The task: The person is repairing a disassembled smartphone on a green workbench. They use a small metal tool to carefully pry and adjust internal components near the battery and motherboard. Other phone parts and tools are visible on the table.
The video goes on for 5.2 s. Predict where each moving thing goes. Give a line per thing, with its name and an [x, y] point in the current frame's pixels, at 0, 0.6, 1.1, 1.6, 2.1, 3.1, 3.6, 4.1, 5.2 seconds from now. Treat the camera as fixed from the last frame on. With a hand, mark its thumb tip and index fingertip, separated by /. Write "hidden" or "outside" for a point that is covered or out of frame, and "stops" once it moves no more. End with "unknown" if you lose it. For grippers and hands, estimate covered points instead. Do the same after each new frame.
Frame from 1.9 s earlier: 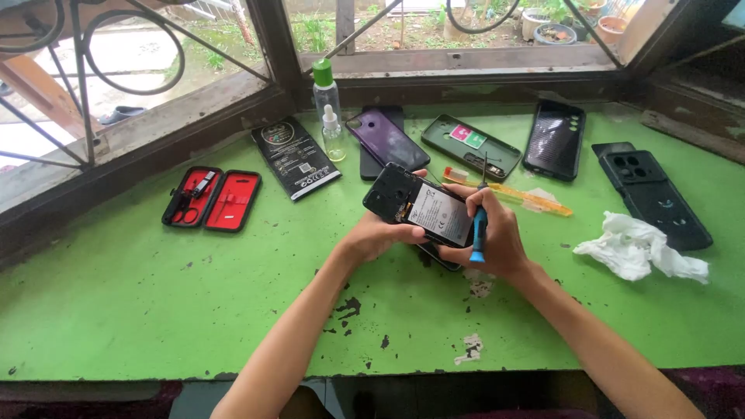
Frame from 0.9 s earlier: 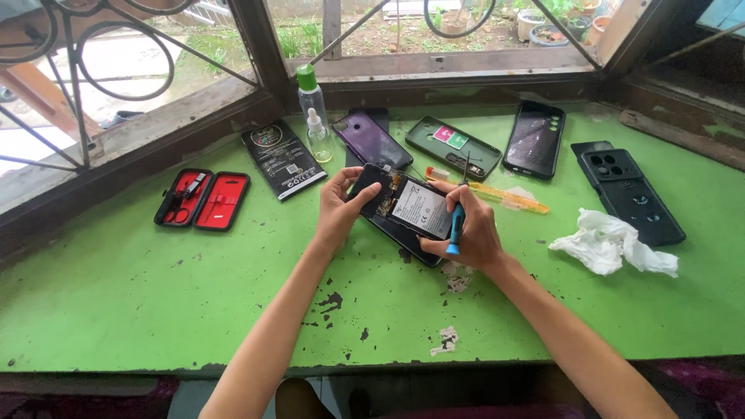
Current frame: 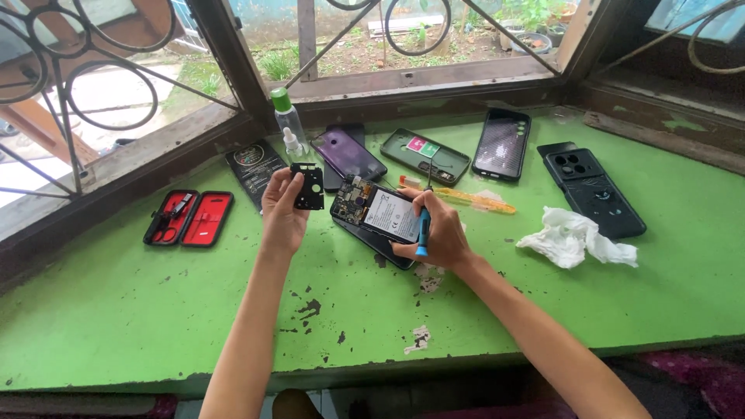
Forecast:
opened smartphone with exposed battery: [378, 211] [381, 206] [380, 206] [381, 205] [380, 204] [379, 205] [374, 206] [366, 223] [358, 227]
small black motherboard cover plate: [307, 186] [314, 189] [328, 213] [323, 217] stops
blue-handled screwdriver: [424, 221] [426, 220] [424, 219] [425, 218] [426, 219] [422, 219] [432, 212] [443, 191] hidden
left hand: [302, 177]/[295, 174] [315, 205]/[308, 202] [316, 221]/[317, 223] [304, 207]/[314, 220] [278, 176]/[270, 175] [376, 201]/[374, 191] [366, 203]/[364, 194] [362, 209]/[352, 205] [349, 212]/[339, 206]
right hand: [392, 245]/[419, 218] [395, 241]/[421, 215] [394, 237]/[421, 213] [394, 236]/[421, 212] [390, 238]/[419, 213] [385, 238]/[417, 212] [395, 213]/[418, 201] [479, 175]/[441, 179] [411, 270]/[401, 228]

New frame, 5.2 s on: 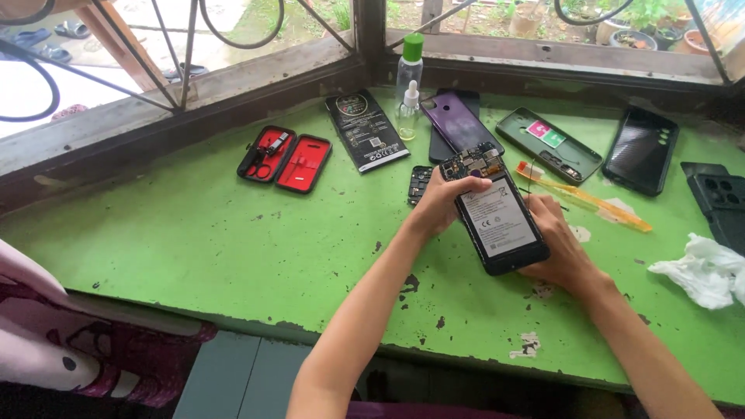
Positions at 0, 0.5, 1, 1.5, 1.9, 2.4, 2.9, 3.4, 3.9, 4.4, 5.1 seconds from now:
opened smartphone with exposed battery: [494, 209] [494, 213] [497, 211] [497, 215] [495, 221] [497, 227] stops
thin metal pry tool: [542, 200] [542, 200] [546, 201] [547, 203] [543, 202] [575, 188] [581, 184] [571, 192] [560, 201] stops
left hand: [487, 191]/[476, 181] [485, 192]/[476, 185] [491, 187]/[449, 168] [493, 193]/[452, 170] [500, 203]/[494, 184] [493, 209]/[487, 193] [491, 212]/[485, 198] [489, 211]/[484, 199] [499, 211]/[491, 199] stops
right hand: [508, 266]/[509, 218] [510, 271]/[506, 224] [549, 201]/[547, 184] [550, 203]/[542, 188] [541, 208]/[545, 209] [556, 194]/[561, 194] [572, 193]/[573, 189] [558, 198]/[563, 197] [543, 202]/[552, 204] stops

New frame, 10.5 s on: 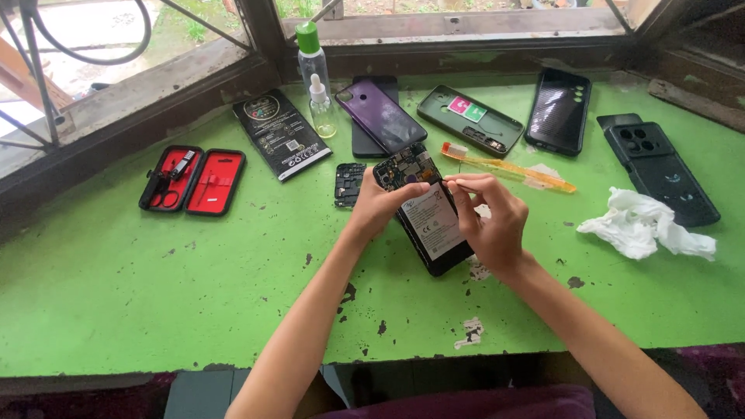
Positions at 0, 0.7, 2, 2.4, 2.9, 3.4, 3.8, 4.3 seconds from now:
thin metal pry tool: [463, 187] [470, 174] [472, 169] [468, 177] [472, 169] [469, 170] [470, 170] [474, 177]
right hand: [450, 183]/[456, 185] [459, 174]/[466, 180] [457, 172]/[464, 172] [454, 178]/[460, 176] [459, 170]/[464, 171] [457, 172]/[463, 175] [460, 168]/[466, 174] [473, 174]/[458, 178]

